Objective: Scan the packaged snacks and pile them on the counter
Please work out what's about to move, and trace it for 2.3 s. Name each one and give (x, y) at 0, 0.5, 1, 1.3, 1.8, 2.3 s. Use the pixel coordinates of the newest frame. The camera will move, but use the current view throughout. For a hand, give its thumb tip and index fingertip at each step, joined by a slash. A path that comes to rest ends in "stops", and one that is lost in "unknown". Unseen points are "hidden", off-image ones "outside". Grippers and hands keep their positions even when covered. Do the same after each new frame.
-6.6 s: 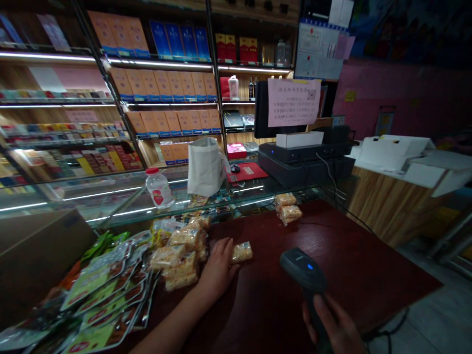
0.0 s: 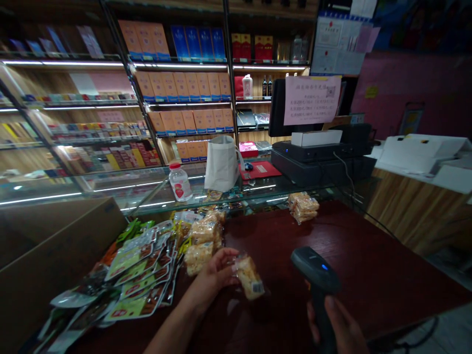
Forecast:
handheld barcode scanner: (316, 273) (313, 273) (313, 274) (319, 279) (313, 287) (305, 298)
clear-wrapped yellow pastry: (249, 276) (258, 281) (262, 284) (255, 270) (253, 260) (254, 256)
left hand: (241, 266)/(238, 255) (253, 276)/(249, 258) (248, 292)/(258, 268) (254, 283)/(244, 261) (248, 264)/(240, 249) (246, 261)/(239, 247)
right hand: (324, 290)/(309, 314) (324, 291)/(307, 313) (323, 295)/(305, 290) (331, 302)/(310, 316) (326, 311)/(310, 336) (320, 327)/(308, 351)

